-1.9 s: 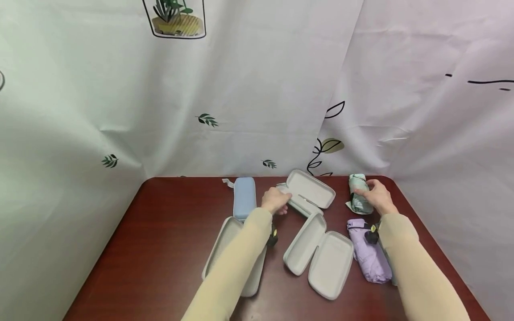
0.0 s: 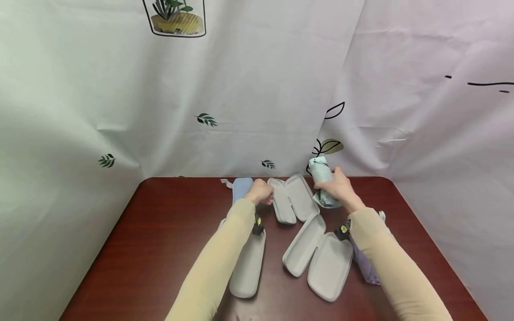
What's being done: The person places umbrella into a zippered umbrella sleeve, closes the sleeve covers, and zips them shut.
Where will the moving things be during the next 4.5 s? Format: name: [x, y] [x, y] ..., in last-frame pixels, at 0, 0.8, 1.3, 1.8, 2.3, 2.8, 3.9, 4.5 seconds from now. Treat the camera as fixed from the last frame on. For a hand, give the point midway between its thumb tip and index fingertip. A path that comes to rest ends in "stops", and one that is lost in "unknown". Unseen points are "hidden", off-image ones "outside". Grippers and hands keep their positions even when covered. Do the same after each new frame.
mint green folded umbrella: [324, 182] [303, 190] [304, 193] [306, 196] stops
right hand: [322, 178] [300, 187] [302, 190] [303, 193] [304, 196] [306, 198] [306, 198] [312, 190]

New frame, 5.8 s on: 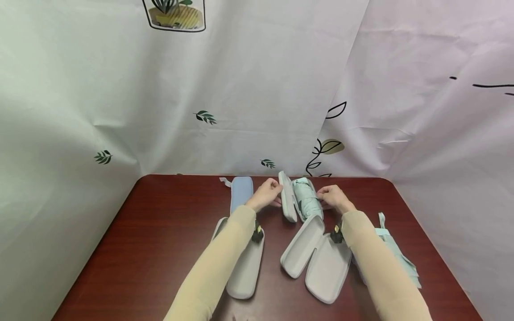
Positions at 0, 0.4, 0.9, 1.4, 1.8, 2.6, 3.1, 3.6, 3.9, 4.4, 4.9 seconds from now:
left hand: [279, 188] [284, 188] [290, 188] [294, 195] [295, 195] [297, 196] [293, 194] [292, 196] [293, 196] [289, 203] [282, 204]
right hand: [315, 198] [315, 197] [314, 198] [313, 200] [311, 203] [311, 199] [303, 194] [300, 200] [300, 202] stops

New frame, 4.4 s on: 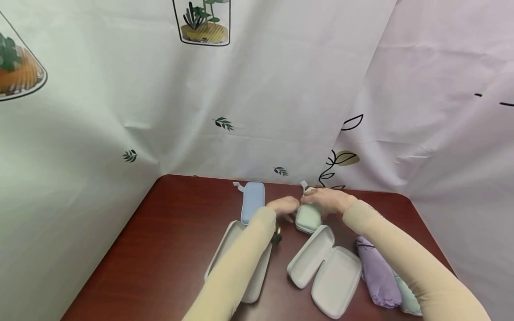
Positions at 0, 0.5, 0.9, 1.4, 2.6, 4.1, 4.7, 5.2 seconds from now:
left hand: [300, 210] [293, 211] [292, 210] [284, 211] [278, 211] [288, 213] [293, 218] [291, 217]
right hand: [311, 213] [311, 213] [310, 212] [307, 209] [303, 205] [300, 202] [302, 198] [308, 192]

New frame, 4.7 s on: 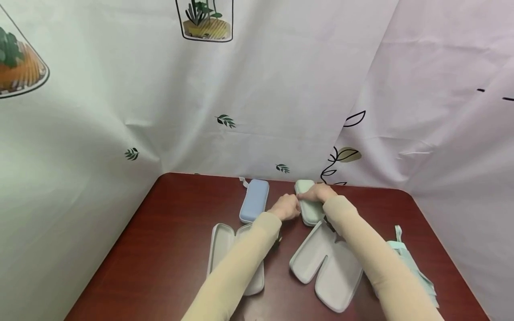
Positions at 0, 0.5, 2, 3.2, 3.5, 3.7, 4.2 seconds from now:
left hand: [295, 216] [293, 214] [279, 209] [284, 208] [284, 205] [284, 200] [282, 193]
right hand: [304, 195] [310, 189] [305, 201] [306, 206] [306, 205] [307, 204] [309, 197]

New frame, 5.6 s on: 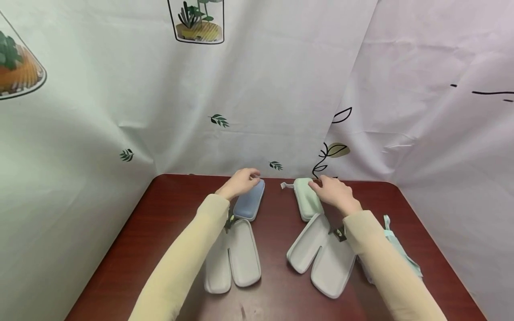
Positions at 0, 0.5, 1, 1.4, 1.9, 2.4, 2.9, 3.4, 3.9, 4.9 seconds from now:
purple folded umbrella: [364, 251] [364, 251] [364, 251] [364, 251] [364, 251] [367, 252] [366, 253] [365, 251] [363, 237] [270, 239]
left hand: [257, 177] [234, 188] [201, 220] [197, 241] [200, 250] [201, 247] [205, 244] [207, 242] stops
right hand: [313, 183] [324, 192] [346, 211] [359, 230] [366, 241] [367, 247] [366, 249] [369, 247] [367, 235] [268, 233]

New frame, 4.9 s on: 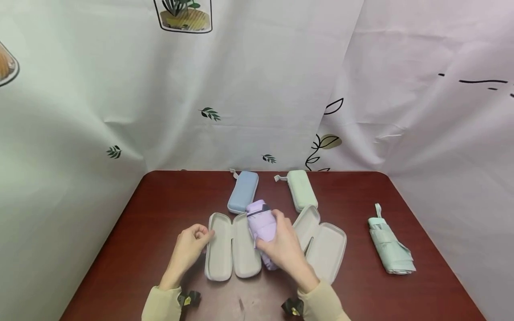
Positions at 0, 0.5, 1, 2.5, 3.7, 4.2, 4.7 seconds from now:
purple folded umbrella: [264, 234] [248, 242] stops
left hand: [205, 237] [206, 237] [205, 237] [208, 236] [208, 234] [209, 233] [213, 230]
right hand: [263, 227] [245, 232] [243, 237] [241, 250] [262, 235] [261, 230] [259, 231]

